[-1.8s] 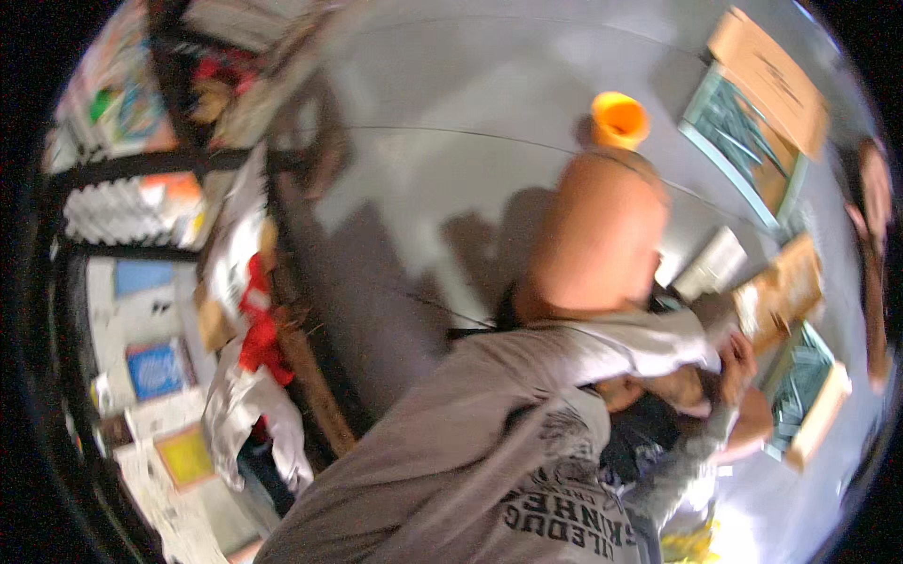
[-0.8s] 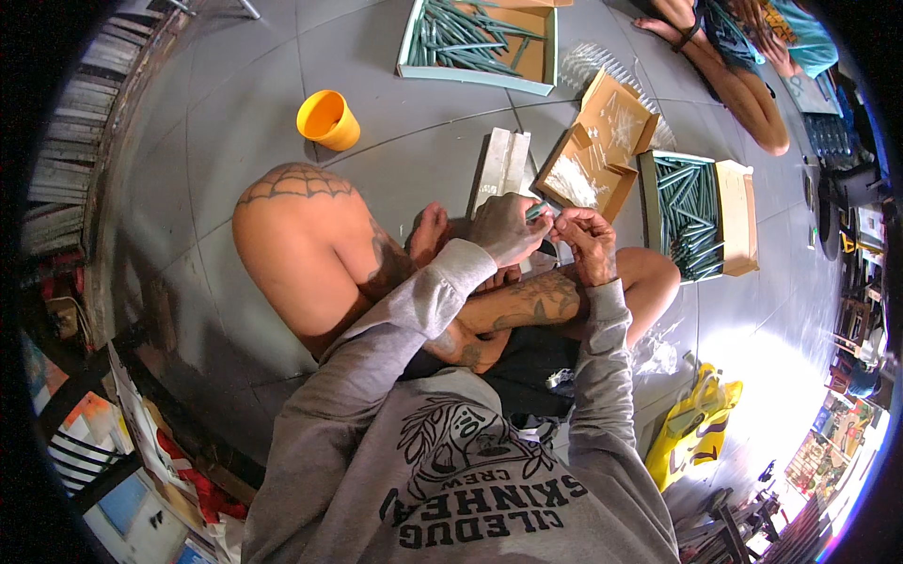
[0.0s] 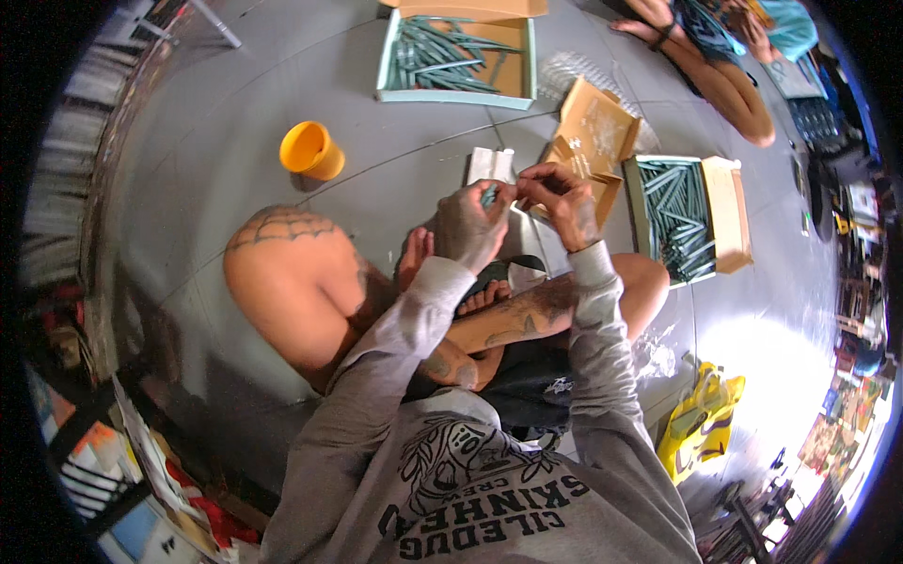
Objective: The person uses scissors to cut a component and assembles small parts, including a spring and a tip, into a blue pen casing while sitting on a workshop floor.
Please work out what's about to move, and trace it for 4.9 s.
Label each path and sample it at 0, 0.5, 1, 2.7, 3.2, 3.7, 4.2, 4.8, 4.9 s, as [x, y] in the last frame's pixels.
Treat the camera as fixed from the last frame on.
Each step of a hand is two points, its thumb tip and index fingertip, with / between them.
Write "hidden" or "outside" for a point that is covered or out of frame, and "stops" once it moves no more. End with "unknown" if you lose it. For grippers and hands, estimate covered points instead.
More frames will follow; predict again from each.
teal pen casing: [490, 197] [513, 230] [499, 230] [475, 138] [467, 138] [461, 139] [456, 137] [479, 148] [488, 156]
left hand: [516, 196]/[505, 205] [533, 237]/[518, 230] [518, 238]/[495, 237] [486, 144]/[482, 138] [475, 146]/[469, 140] [477, 143]/[472, 139] [475, 140]/[474, 132] [481, 110]/[488, 110] [497, 120]/[500, 116]
right hand: [528, 186]/[524, 180] [538, 240]/[537, 227] [517, 240]/[514, 236] [479, 186]/[486, 162] [472, 170]/[470, 166] [474, 190]/[478, 163] [471, 185]/[480, 162] [495, 172]/[498, 169] [491, 172]/[494, 172]

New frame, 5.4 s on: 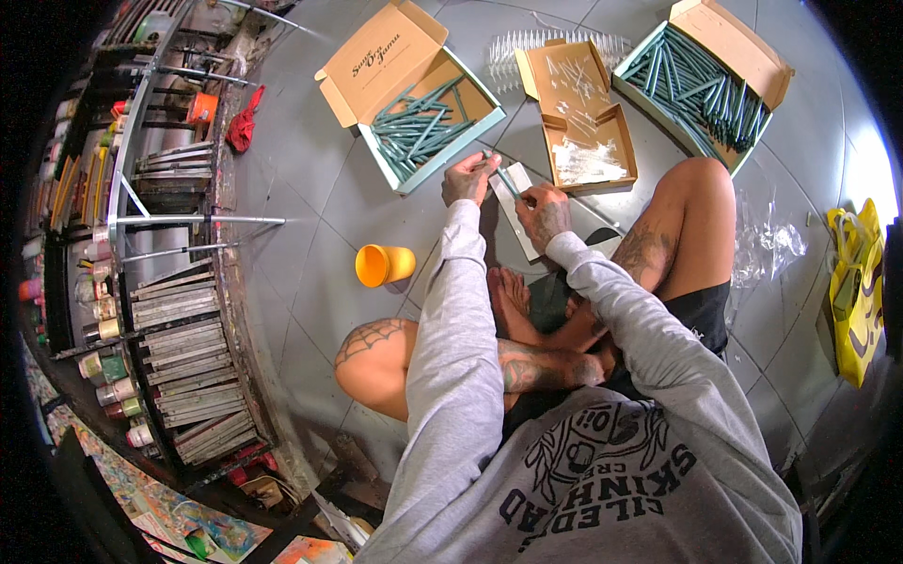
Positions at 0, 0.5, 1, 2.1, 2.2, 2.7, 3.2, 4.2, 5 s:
left hand: [496, 156]/[483, 153] [505, 159]/[486, 159] [507, 164]/[491, 161] [495, 156]/[497, 166] [492, 156]/[496, 166] [479, 167]/[487, 170] [422, 136]/[417, 129] [636, 275]/[627, 264] [578, 241]/[584, 234]
right hand: [519, 203]/[525, 196] [523, 203]/[528, 200] [522, 206]/[529, 200] [519, 205]/[528, 199] [519, 206]/[528, 199] [531, 217]/[540, 205] [596, 213]/[595, 205] [604, 148]/[607, 142] [592, 250]/[599, 251]

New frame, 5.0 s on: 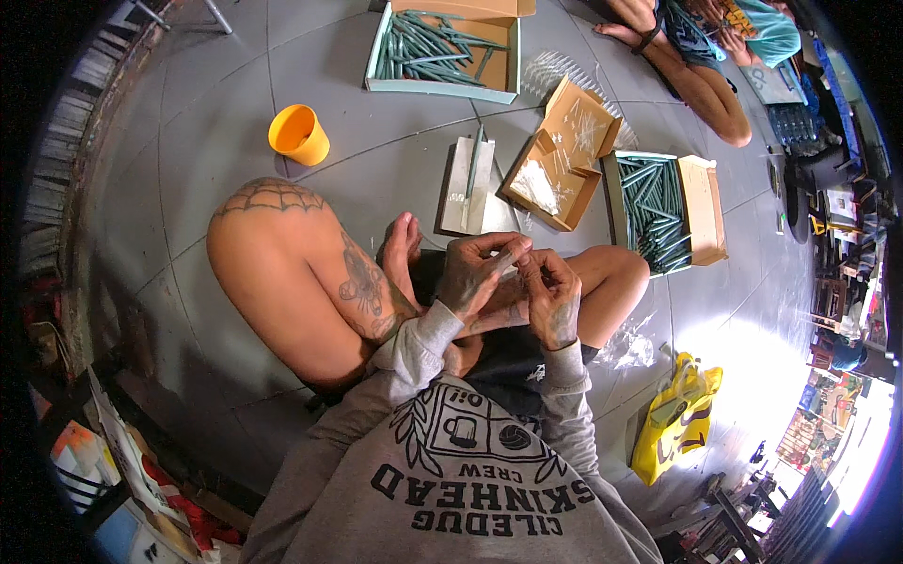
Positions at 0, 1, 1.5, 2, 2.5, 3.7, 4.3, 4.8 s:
small clear plastic strip: [514, 264] [472, 253] [483, 320] [526, 286] [520, 300] [512, 327] [521, 337] [505, 331]
left hand: [524, 245]/[524, 242] [451, 212]/[470, 209] [449, 242]/[485, 298] [522, 300]/[516, 286] [492, 350]/[486, 313] [507, 341]/[495, 327] [506, 363]/[506, 336] [481, 343]/[476, 342]
right hand: [524, 259]/[524, 263] [475, 296]/[481, 293] [513, 261]/[507, 248] [542, 278]/[550, 280] [547, 291]/[547, 295] [529, 332]/[526, 317] [526, 336]/[530, 327] [518, 346]/[513, 326]

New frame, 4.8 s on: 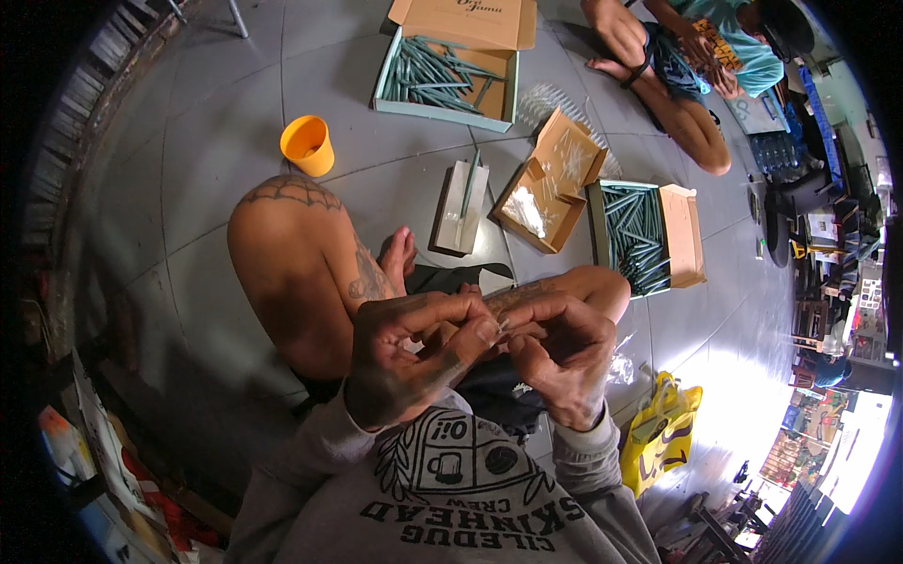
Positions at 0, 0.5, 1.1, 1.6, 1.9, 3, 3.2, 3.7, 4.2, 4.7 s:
small clear plastic strip: [504, 326] [498, 322] [495, 342] [491, 330] [496, 338] [455, 387] [462, 386] [480, 380] [502, 373] [513, 392]
thin wooden stick: hidden hidden hidden hidden hidden hidden [542, 300] [542, 300] [552, 336] [573, 420]
left hand: [483, 335]/[477, 336] [487, 335]/[488, 322] [484, 338]/[483, 322] [478, 333]/[476, 327] [476, 353]/[472, 342] [437, 389]/[431, 376] [434, 401]/[424, 397] [314, 318]/[355, 287] [505, 359]/[495, 331] [513, 385]/[508, 369]
right hand: [515, 339]/[511, 321] [509, 337]/[510, 324] [513, 338]/[510, 327] [502, 338]/[502, 328] [503, 339]/[506, 333] [471, 420]/[468, 416] [549, 430]/[542, 422] [507, 338]/[511, 333] [515, 307]/[514, 298] [545, 415]/[565, 402]

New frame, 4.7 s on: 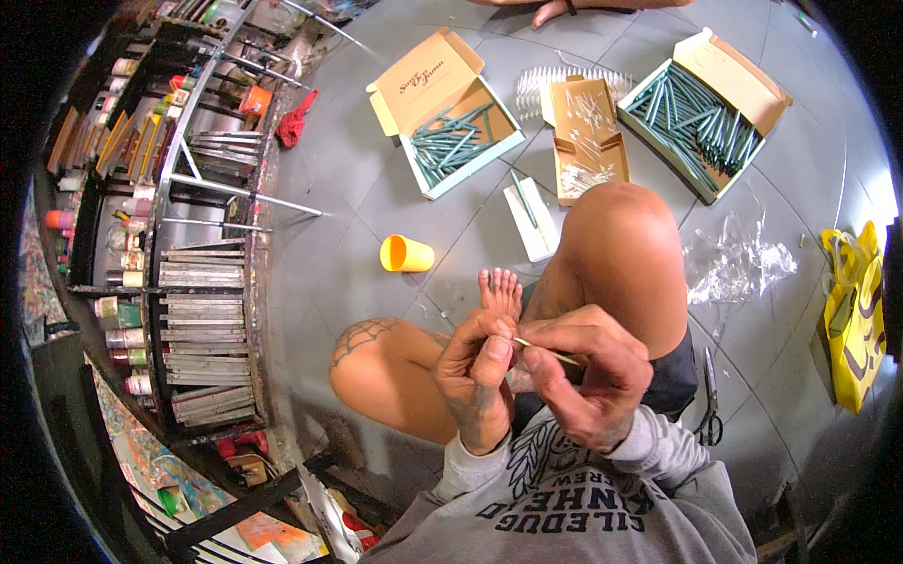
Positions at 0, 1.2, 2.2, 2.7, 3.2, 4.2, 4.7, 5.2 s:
small clear plastic strip: [511, 347] [491, 352] [489, 355] [484, 355] [480, 368] [498, 357] [485, 364] [492, 371]
thin wooden stick: [545, 351] [520, 362] [508, 365] [512, 360] [507, 379] [525, 343] [497, 317] [496, 323]
left hand: [497, 341]/[503, 331] [480, 347]/[480, 333] [476, 356]/[479, 344] [471, 353]/[472, 343] [465, 362]/[470, 342] [491, 365]/[489, 352] [475, 350]/[465, 338] [481, 362]/[471, 341]
right hand: [543, 357]/[546, 338] [510, 362]/[510, 345] [499, 367]/[504, 352] [496, 362]/[495, 347] [495, 377]/[491, 359] [524, 351]/[517, 342] [502, 359]/[502, 342] [522, 348]/[510, 341]

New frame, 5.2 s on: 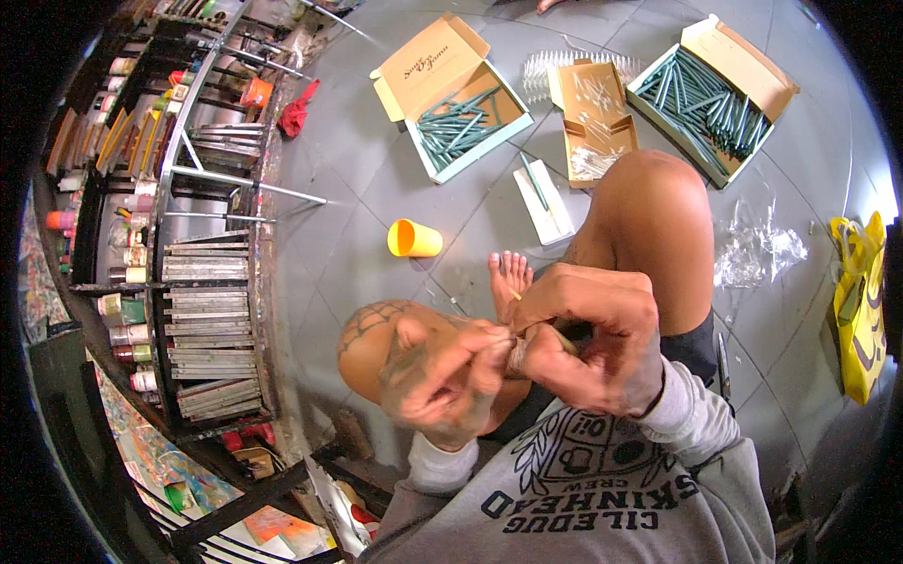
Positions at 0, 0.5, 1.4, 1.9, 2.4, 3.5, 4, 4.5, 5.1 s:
small clear plastic strip: [515, 351] [470, 327] [473, 335] [477, 338] [475, 334] [478, 334] [485, 322] stops
thin wooden stick: [519, 299] [484, 325] [486, 336] [487, 336] [509, 341] [491, 336] [491, 325] [490, 319] [500, 314]
left hand: [503, 342]/[492, 320] [452, 320]/[454, 303] [449, 332]/[461, 326] [455, 346]/[455, 314] [460, 335]/[463, 320] [480, 335]/[465, 315] stops
right hand: [546, 327]/[533, 319] [499, 340]/[499, 319] [498, 349]/[500, 332] [498, 351]/[499, 331] [492, 347]/[491, 329] [509, 345]/[502, 326] [509, 342]/[500, 308] [508, 337]/[498, 312] [516, 328]/[509, 297]

